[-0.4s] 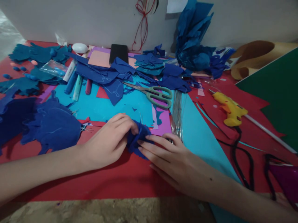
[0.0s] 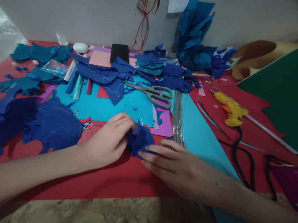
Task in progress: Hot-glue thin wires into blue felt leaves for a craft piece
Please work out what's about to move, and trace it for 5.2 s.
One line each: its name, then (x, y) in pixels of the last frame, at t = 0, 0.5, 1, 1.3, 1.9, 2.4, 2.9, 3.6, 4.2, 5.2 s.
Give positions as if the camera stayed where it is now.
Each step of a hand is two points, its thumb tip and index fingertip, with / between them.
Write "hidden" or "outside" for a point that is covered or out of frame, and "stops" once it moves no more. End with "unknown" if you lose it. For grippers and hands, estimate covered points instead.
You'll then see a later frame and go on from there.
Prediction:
dark blue felt butterfly-shaped cutout: (140, 140) (142, 141) (142, 141) (143, 140) (145, 140) (143, 141) (134, 141) (134, 141) (141, 142) (136, 139)
thin silver wire: hidden hidden hidden hidden hidden hidden (139, 89) (159, 91) (172, 84) (143, 114)
left hand: (122, 135)/(136, 138) (126, 134)/(137, 135) (126, 133)/(137, 134) (124, 135)/(139, 134) (121, 142)/(139, 142) (116, 143)/(137, 142) (115, 111)/(122, 108) (106, 124)/(132, 112) (150, 124)/(150, 131) (144, 176)/(142, 145)
right hand: (156, 171)/(141, 164) (155, 155)/(146, 144) (162, 151)/(144, 144) (169, 137)/(157, 133) (183, 105)/(179, 106) (125, 68)/(127, 70) (132, 95)/(133, 104) (149, 116)/(151, 121) (142, 119)/(146, 114) (143, 103)/(146, 109)

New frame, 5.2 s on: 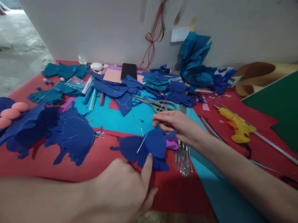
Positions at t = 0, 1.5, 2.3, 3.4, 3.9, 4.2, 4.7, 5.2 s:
thin silver wire: (151, 125) (143, 129) (144, 108) (142, 88) (146, 101) (145, 101) (141, 105) (130, 115)
green-handled scissors: (157, 104) (157, 104) (158, 105) hidden hidden hidden (176, 107) (166, 100)
left hand: (152, 186)/(150, 155) (143, 127)/(143, 131) (137, 114)/(144, 113) (136, 98)/(142, 95) (144, 104)/(148, 105) (143, 103)/(147, 103) (144, 104)/(148, 104) (145, 104)/(148, 100)
right hand: (151, 115)/(154, 122) (145, 120)/(151, 128) (165, 112)/(161, 109) unknown

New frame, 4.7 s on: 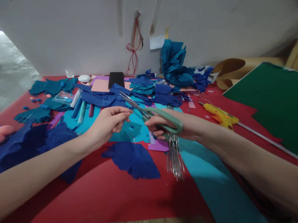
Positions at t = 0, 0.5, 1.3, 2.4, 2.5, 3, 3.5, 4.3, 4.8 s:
dark blue felt butterfly-shaped cutout: (133, 159) (133, 159) (133, 159) (136, 153) (136, 152) (128, 152) (134, 151) (139, 148) (139, 147)
thin silver wire: (127, 115) (118, 126) hidden hidden hidden hidden (116, 156) (132, 155) (133, 151)
green-handled scissors: (152, 116) (150, 108) (153, 112) stops
left hand: (130, 113)/(133, 114) (131, 114)/(133, 110) (129, 109)/(132, 108) (130, 111)/(134, 110) (130, 111)/(134, 110) (127, 107)/(132, 107) (125, 140)/(128, 136) (132, 147)/(134, 141) (135, 162)/(131, 129)
right hand: (142, 124)/(153, 127) (146, 112)/(155, 119) (145, 138)/(150, 142) (146, 140)/(141, 139) (144, 138)/(141, 136) (131, 158)/(130, 155) (140, 140)/(142, 143) (149, 137)/(152, 140) (150, 137)/(151, 138)

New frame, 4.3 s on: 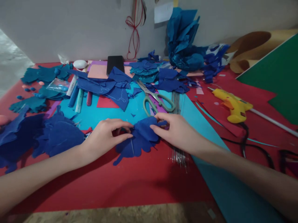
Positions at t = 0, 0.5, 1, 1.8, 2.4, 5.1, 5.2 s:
thin silver wire: (132, 144) (133, 139) (140, 139) (137, 140) (135, 140) (135, 143) (135, 143)
yellow hot glue gun: (234, 105) (234, 105) (234, 105) (234, 105) (234, 105) (240, 90) (240, 98)
left hand: (132, 135)/(134, 129) (135, 151)/(130, 117) (137, 153)/(133, 119) (139, 154)/(137, 115) (138, 154)/(138, 121) (139, 154)/(139, 124) (139, 154)/(140, 125)
right hand: (150, 125)/(153, 128) (151, 125)/(153, 127) (151, 125)/(152, 127) (152, 125)/(155, 127) (151, 125)/(153, 128) (224, 106)/(227, 100) (211, 119)/(216, 112)

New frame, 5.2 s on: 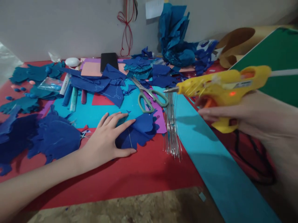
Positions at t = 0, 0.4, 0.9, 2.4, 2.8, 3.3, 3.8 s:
dark blue felt butterfly-shaped cutout: (136, 131) (136, 131) (136, 131) (135, 133) (133, 133) (131, 135) (131, 135)
yellow hot glue gun: (224, 91) (211, 120) (175, 135) (179, 137) (167, 132) stops
left hand: (135, 149)/(134, 121) (134, 150)/(134, 121) (135, 151)/(131, 116) (142, 120)/(134, 122) (143, 119)/(137, 121) (117, 122)/(119, 124) (123, 123)/(119, 128)
right hand: (198, 111)/(204, 104) (187, 137)/(184, 135) (162, 146)/(166, 152) (160, 151)/(160, 148) (155, 150)/(165, 156) (156, 146)/(159, 146) (156, 146)/(159, 146)

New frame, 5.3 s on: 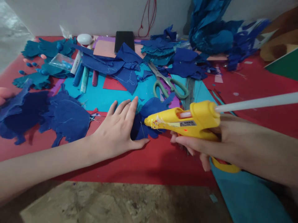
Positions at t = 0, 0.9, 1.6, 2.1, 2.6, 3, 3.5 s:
yellow hot glue gun: (191, 123) (189, 117) (187, 121) (188, 116) (192, 116) stops
left hand: (147, 140)/(138, 99) (145, 142)/(139, 101) (143, 142)/(138, 101) (142, 141)/(137, 100) (128, 142)/(134, 134) (136, 136)/(133, 109) (144, 141)/(139, 109)
right hand: (175, 137)/(180, 145) (173, 130)/(186, 147) (176, 134)/(183, 149) (177, 131)/(186, 148) (184, 128)/(194, 147) (181, 129)/(188, 144) (181, 130)/(189, 145)

